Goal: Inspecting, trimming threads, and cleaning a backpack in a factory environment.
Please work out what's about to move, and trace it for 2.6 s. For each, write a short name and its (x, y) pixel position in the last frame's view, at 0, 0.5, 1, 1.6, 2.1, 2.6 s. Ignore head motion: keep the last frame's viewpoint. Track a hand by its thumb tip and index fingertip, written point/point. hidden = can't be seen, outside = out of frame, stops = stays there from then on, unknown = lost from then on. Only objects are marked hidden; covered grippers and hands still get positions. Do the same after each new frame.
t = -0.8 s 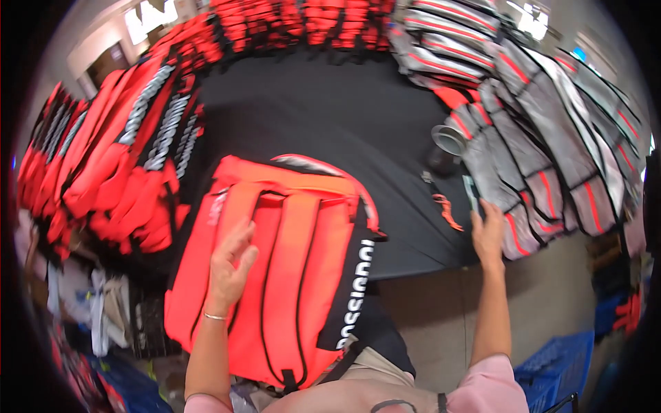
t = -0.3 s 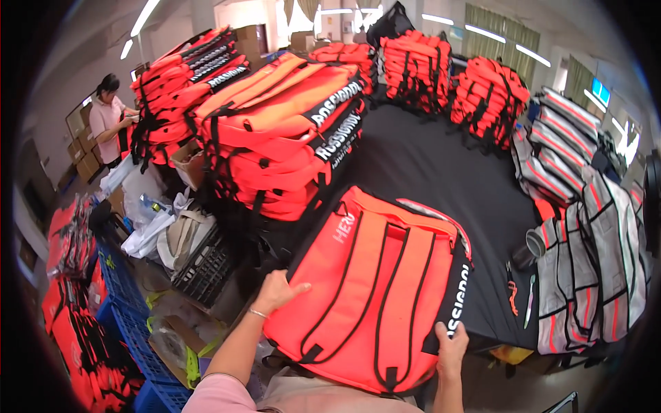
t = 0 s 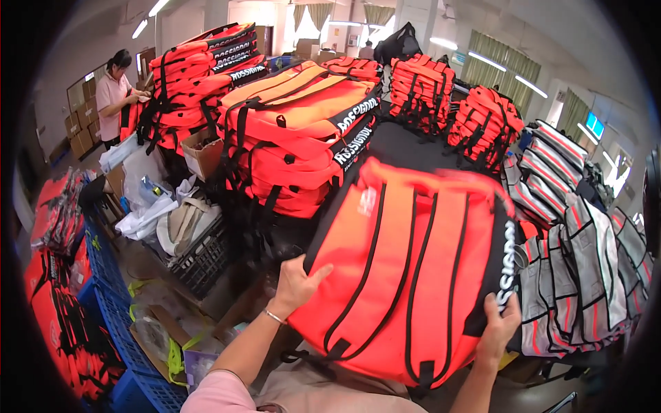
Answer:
neon red Rossignol backpack: (405, 271) (446, 163) (381, 296) (414, 176) (295, 85) (297, 102)
left hand: (331, 267)/(322, 260) (323, 162)/(315, 189) (306, 296)/(303, 294) (308, 131)/(323, 124) (214, 83)/(204, 86) (217, 113)/(216, 116)
right hand: (491, 296)/(494, 294) (565, 199)/(555, 208) (456, 318)/(453, 328) (538, 177)/(539, 169) (361, 81)/(368, 79) (326, 113)/(333, 109)

